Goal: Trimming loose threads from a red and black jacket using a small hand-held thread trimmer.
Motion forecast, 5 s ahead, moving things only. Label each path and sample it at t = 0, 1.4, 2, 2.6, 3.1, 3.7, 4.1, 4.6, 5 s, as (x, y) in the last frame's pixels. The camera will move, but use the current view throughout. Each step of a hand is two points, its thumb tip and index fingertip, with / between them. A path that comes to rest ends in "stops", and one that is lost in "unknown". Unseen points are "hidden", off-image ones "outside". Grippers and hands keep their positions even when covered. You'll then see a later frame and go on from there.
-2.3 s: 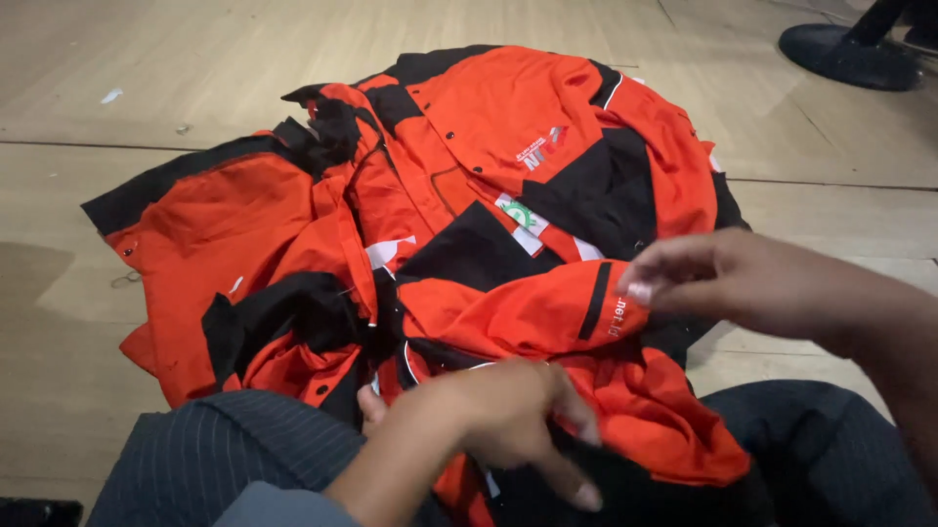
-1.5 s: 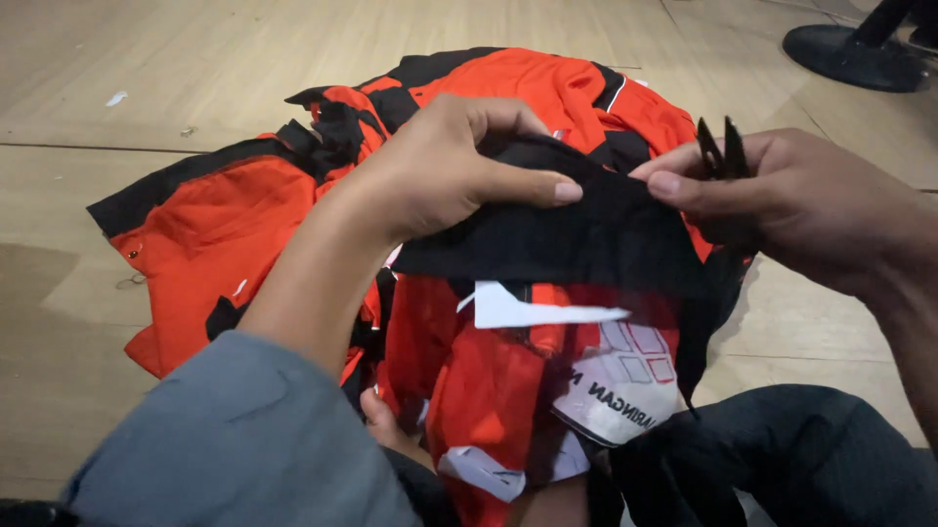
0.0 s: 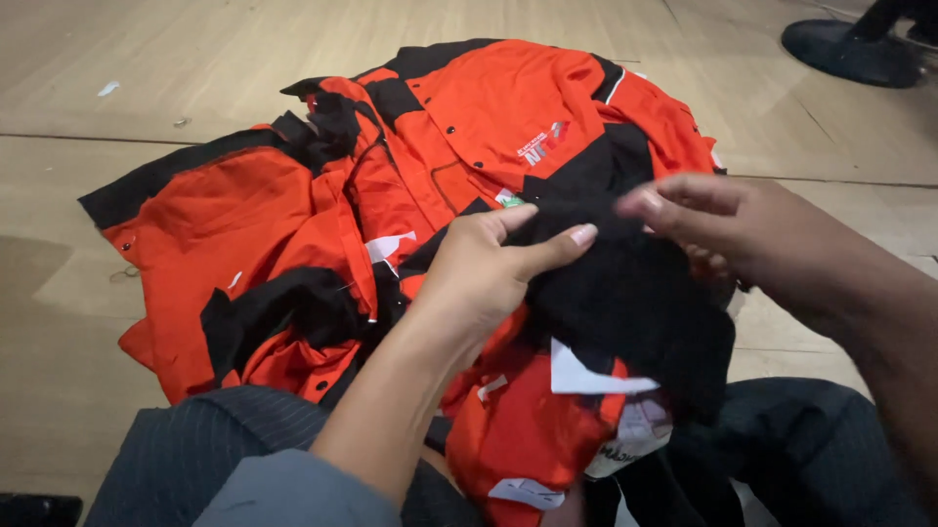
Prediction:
red and black jacket: (564, 351) (565, 352) (579, 346) (564, 362) (560, 355) (559, 361) (558, 362) (560, 370) (555, 364)
small black thread trimmer: (728, 242) (768, 148) (716, 95) (748, 103) (684, 232) (690, 223) (677, 226) (738, 152) (684, 218)
left hand: (584, 242)/(586, 228) (607, 212)/(548, 213) (567, 229)/(458, 121) (608, 202)/(605, 212) (583, 190)/(587, 208) (571, 218)/(562, 180) (566, 215)/(560, 170) (564, 232)/(567, 180) (560, 215)/(558, 172)
right hand: (642, 215)/(630, 231) (697, 122)/(676, 166) (634, 99)/(633, 115) (656, 91)/(684, 152) (633, 257)/(635, 242) (649, 250)/(652, 227) (632, 256)/(632, 232) (717, 117)/(695, 116) (621, 232)/(622, 252)

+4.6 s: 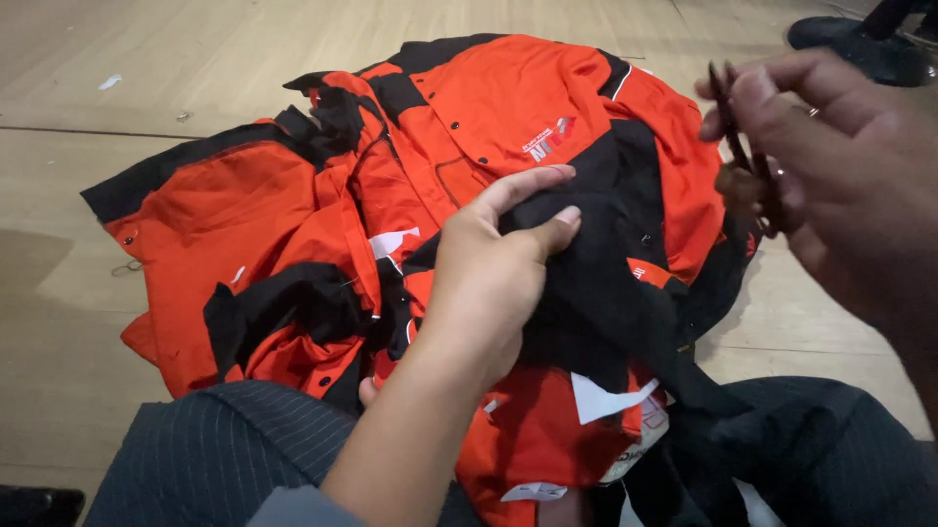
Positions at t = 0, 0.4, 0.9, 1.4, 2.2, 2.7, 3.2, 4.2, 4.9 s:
red and black jacket: (564, 366) (559, 359) (566, 364) (565, 372) (571, 362) (597, 337) (596, 333) (582, 323) (599, 337)
small black thread trimmer: (747, 146) (691, 214) (697, 189) (741, 196) (686, 230) (815, 127) outside (718, 175) (723, 185)
left hand: (570, 226)/(573, 174) (566, 208)/(564, 165) (576, 218)/(580, 172) (596, 189)/(597, 197) (570, 143)/(584, 149) (549, 230)/(556, 195) (517, 146)/(557, 112) (572, 152)/(554, 197) (566, 139)/(580, 184)
right hand: (727, 111)/(705, 110) (627, 227)/(627, 247) (635, 206)/(632, 216) (678, 146)/(677, 162) (610, 266)/(633, 207) (782, 162)/(749, 126) (914, 130)/(866, 85) (686, 201)/(681, 173) (666, 206)/(653, 187)

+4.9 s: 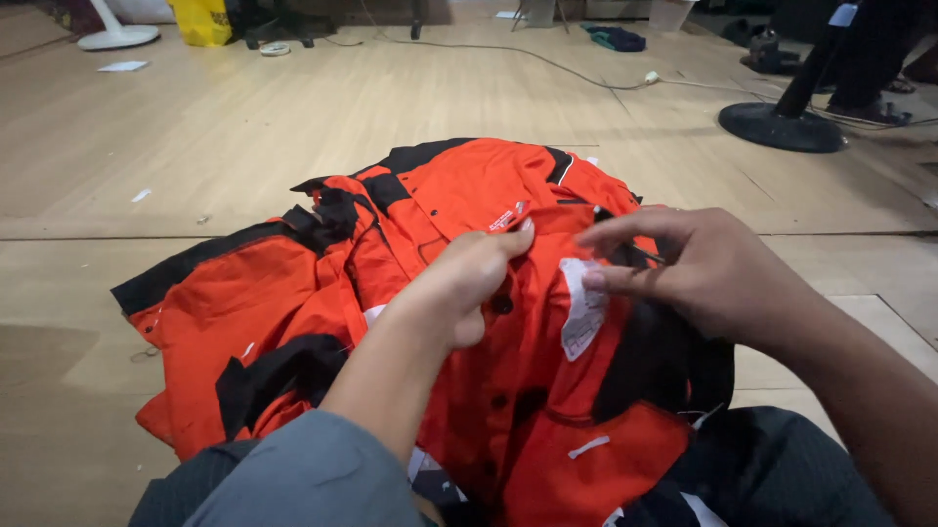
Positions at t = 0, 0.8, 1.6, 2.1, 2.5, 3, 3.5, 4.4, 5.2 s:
red and black jacket: (564, 388) (557, 381) (558, 382) (552, 379) (555, 382) (584, 355) (560, 354) (567, 356) (568, 358)
small black thread trimmer: (645, 255) (719, 207) (745, 250) (691, 222) (680, 207) (735, 163) hidden hidden (669, 210)
left hand: (520, 224)/(537, 258) (548, 265)/(538, 271) (521, 239)/(549, 260) (576, 219)/(570, 220) (582, 221)/(579, 236) (496, 253)/(514, 222) (527, 212)/(510, 225) (529, 247)/(515, 247) (502, 211)/(507, 232)
right hand: (602, 273)/(593, 258) (671, 197)/(652, 203) (687, 205)/(687, 244) (638, 214)/(624, 234) (632, 202)/(621, 222) (680, 166)/(677, 181) (615, 222)/(601, 192) (584, 225)/(583, 237) (625, 206)/(646, 258)

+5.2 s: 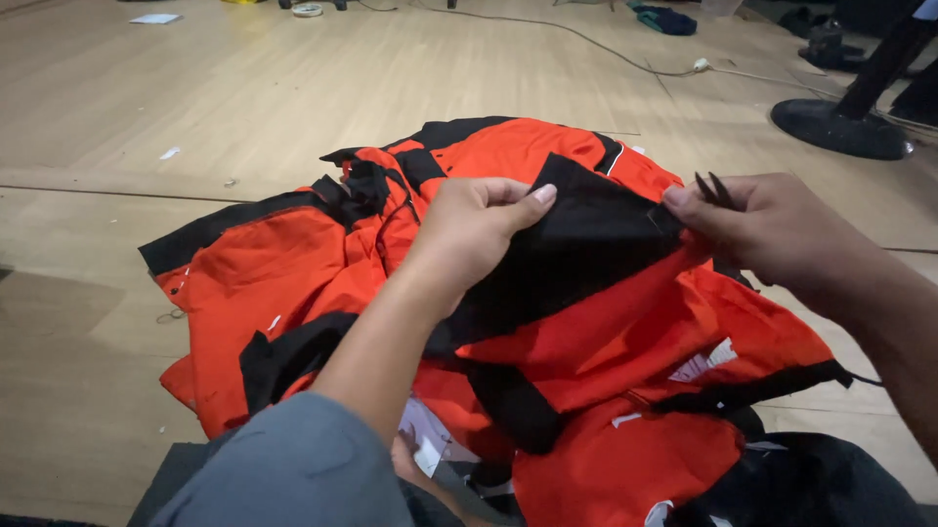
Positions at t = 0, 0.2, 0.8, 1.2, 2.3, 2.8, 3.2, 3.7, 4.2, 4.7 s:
small black thread trimmer: (721, 201) (714, 201) (746, 189) (778, 194) (767, 197) (692, 203) (696, 200) (691, 204) (682, 199) (677, 202)
left hand: (542, 193)/(545, 216) (520, 183)/(533, 216) (561, 201)/(580, 241) (545, 192)/(561, 233) (565, 187)/(581, 213) (556, 183)/(558, 218) (557, 191)/(567, 224) (562, 192)/(572, 231) (572, 192)/(586, 226) (572, 197)/(586, 229)
right hand: (673, 194)/(691, 251) (656, 225)/(657, 217) (650, 210)/(657, 206) (734, 196)/(723, 192) (711, 145)/(700, 171) (643, 214)/(641, 194) (648, 214)/(643, 203) (639, 226)/(631, 209) stops

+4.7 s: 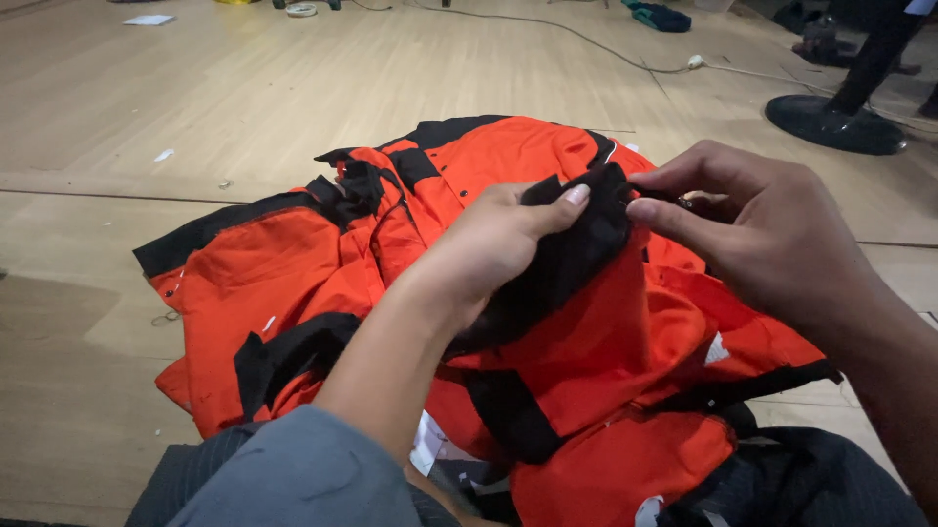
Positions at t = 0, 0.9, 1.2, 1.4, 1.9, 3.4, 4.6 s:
small black thread trimmer: (682, 202) (764, 253) (680, 203) (683, 202) (682, 210) (681, 207) (668, 212)
left hand: (575, 196)/(589, 229) (566, 196)/(577, 231) (562, 191)/(574, 229) (569, 195)/(584, 231) (573, 200)/(592, 232) (583, 178)/(590, 202) (594, 191)/(594, 217)
right hand: (642, 219)/(637, 205) (697, 152)/(699, 206) (650, 218)/(648, 193) (644, 219)/(643, 203) (641, 223)/(642, 212) (641, 221)/(632, 173) (634, 216)/(641, 211)

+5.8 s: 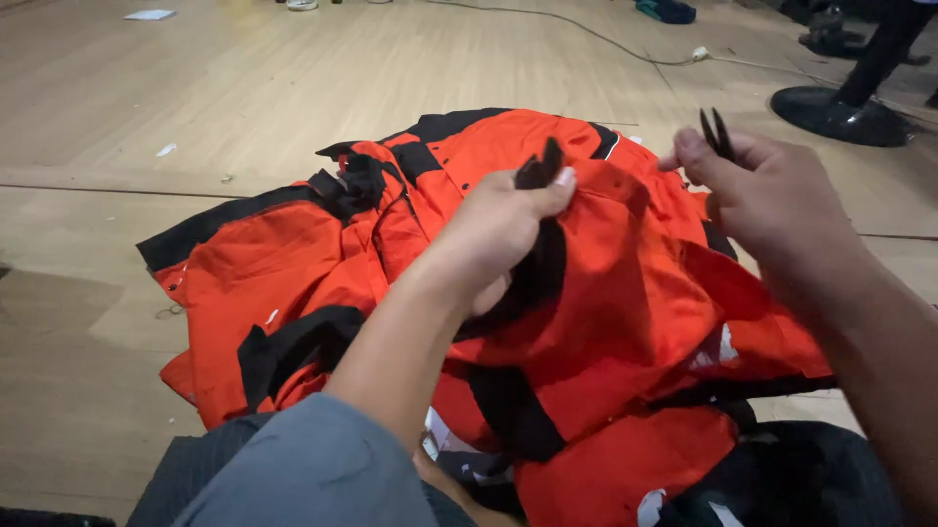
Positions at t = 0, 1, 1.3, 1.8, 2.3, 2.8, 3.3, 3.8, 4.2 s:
small black thread trimmer: (721, 154) (666, 216) (667, 201) (781, 142) (742, 155) (779, 144) (730, 159) (682, 199) (744, 153)
left hand: (564, 175)/(576, 202) (510, 146)/(526, 178) (571, 194)/(515, 104) (607, 219)/(595, 203) (600, 223)/(586, 213) (604, 208)/(584, 221) (616, 217)/(579, 235) (588, 190)/(584, 226) (573, 177)/(581, 197)
right hand: (682, 141)/(665, 177) (636, 248)/(636, 231) (638, 223)/(632, 238) (733, 132)/(723, 177) (684, 171)/(681, 189) (709, 193)/(715, 165) (683, 181)/(673, 197) (632, 240)/(630, 232) (703, 144)/(702, 156)

